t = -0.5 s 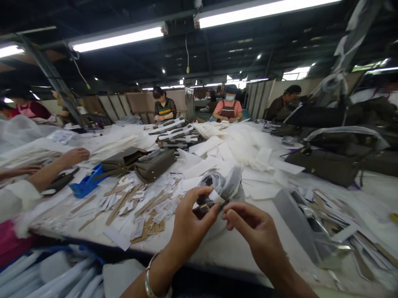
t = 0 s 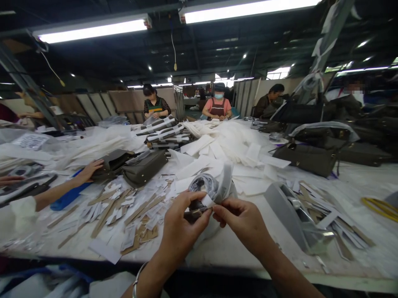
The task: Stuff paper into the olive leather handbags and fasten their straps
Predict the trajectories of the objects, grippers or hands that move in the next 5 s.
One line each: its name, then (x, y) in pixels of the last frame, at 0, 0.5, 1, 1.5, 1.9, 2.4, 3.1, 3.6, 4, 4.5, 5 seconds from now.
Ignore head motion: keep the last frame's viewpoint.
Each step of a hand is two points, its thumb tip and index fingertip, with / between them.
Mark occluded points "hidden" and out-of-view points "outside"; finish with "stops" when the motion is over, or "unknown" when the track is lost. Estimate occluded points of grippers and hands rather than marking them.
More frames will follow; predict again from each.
olive handbag bundled in white wrapping: (208, 200) (216, 208) (215, 198) (216, 212) (207, 214) stops
brown hang tag with string: hidden hidden hidden hidden hidden (165, 192) (216, 174) (227, 168) (247, 169) (237, 181) (232, 181)
left hand: (206, 208)/(204, 196) (216, 219)/(214, 205) (213, 213)/(208, 198) (185, 240)/(181, 211) (163, 202)/(166, 199) (166, 174)/(166, 177) (218, 121)/(214, 128) (239, 135)/(238, 135) (260, 142)/(247, 144) (245, 143)/(234, 137) (243, 139)/(239, 138)
right hand: (214, 205)/(213, 213) (218, 208)/(213, 209) (221, 204)/(216, 186) (247, 196)/(249, 192) (245, 202)/(248, 190) (238, 204)/(237, 194) (220, 146)/(208, 136) (251, 136)/(241, 138) (261, 132)/(243, 129) (252, 148)/(244, 146) (258, 147)/(250, 135)

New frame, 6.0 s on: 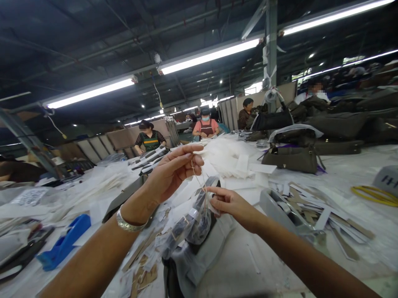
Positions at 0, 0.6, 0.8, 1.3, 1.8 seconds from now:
brown hang tag with string: (211, 205) (228, 259) outside (194, 291) (192, 270)
left hand: (192, 155)/(202, 149) (188, 191)/(198, 181) (171, 213)/(176, 209) (178, 252)/(180, 249) (147, 242)/(148, 249)
right hand: (212, 197)/(204, 188) (211, 217)/(206, 218) (195, 257)/(196, 275) (178, 249)/(176, 258) (192, 274)/(188, 266)

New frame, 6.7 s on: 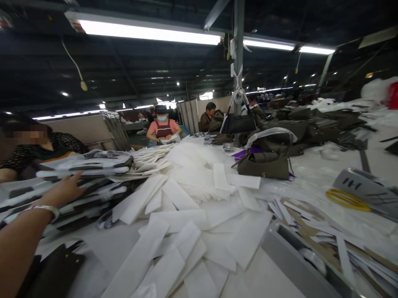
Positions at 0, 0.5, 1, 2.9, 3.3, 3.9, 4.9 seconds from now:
olive handbag bundled in white wrapping: (90, 166) (83, 171) stops
olive leather handbag with gold clasp: (264, 165) (264, 165) (270, 152) outside outside outside outside

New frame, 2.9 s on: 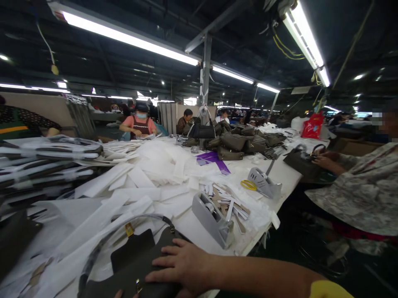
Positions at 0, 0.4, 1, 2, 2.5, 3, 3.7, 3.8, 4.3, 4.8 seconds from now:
olive leather handbag with gold clasp: (140, 269) outside outside (148, 293) stops
white protective paper sheet: hidden hidden hidden hidden (176, 170) (163, 171) (131, 273) (133, 267) (132, 295) outside
right hand: outside/(149, 280) outside/(154, 294) (137, 282)/(127, 279) (181, 187)/(180, 179) (174, 191)/(174, 192) (169, 163)/(171, 161) (166, 264)/(153, 252) (163, 265)/(156, 257) (146, 294)/(135, 279) outside

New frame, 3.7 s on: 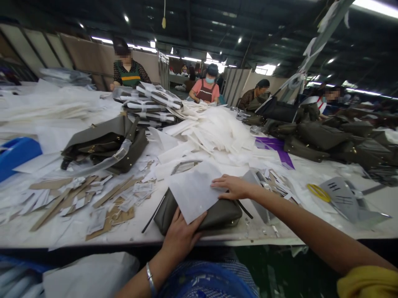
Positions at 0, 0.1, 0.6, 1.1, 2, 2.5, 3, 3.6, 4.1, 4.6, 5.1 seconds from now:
white protective paper sheet: (196, 190) (197, 188) (197, 201) (199, 212) (198, 211) (200, 212) (199, 213) (201, 219) (200, 213) stops
left hand: (200, 230)/(207, 212) (200, 231)/(207, 211) (200, 232)/(203, 215) (197, 239)/(205, 227) (202, 217)/(204, 201) (198, 220)/(202, 206) (200, 226)/(204, 208) (196, 232)/(204, 209) (188, 203)/(195, 199) (196, 195)/(189, 193) (194, 193)/(189, 194)
right hand: (219, 200)/(210, 188) (216, 199)/(211, 192) (205, 206)/(198, 195) (197, 222)/(192, 205) (202, 220)/(198, 202) (211, 223)/(205, 216) (211, 223)/(205, 209) (212, 227)/(204, 208) (216, 206)/(209, 199) (208, 196)/(210, 192) (209, 195)/(212, 194)

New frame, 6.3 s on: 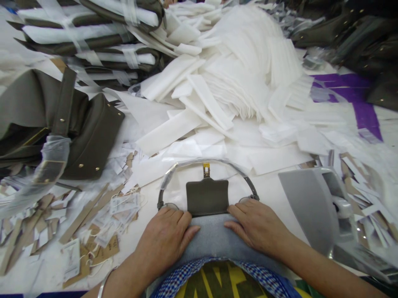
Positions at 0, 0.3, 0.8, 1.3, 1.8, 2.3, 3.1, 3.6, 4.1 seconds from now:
olive leather handbag with gold clasp: (210, 232) (210, 230) (212, 236) (216, 240) (214, 250) (212, 251) (208, 253) (213, 250) (213, 250)
white protective paper sheet: (211, 238) (211, 236) (217, 258) outside stops
left hand: (197, 224)/(188, 227) (199, 221)/(189, 220) (207, 283)/(217, 250) (208, 290)/(215, 253) outside/(211, 267) unknown
right hand: (224, 221)/(233, 218) (221, 214)/(230, 215) (222, 216)/(230, 214) (210, 187)/(210, 164) (231, 277)/(211, 275) unknown

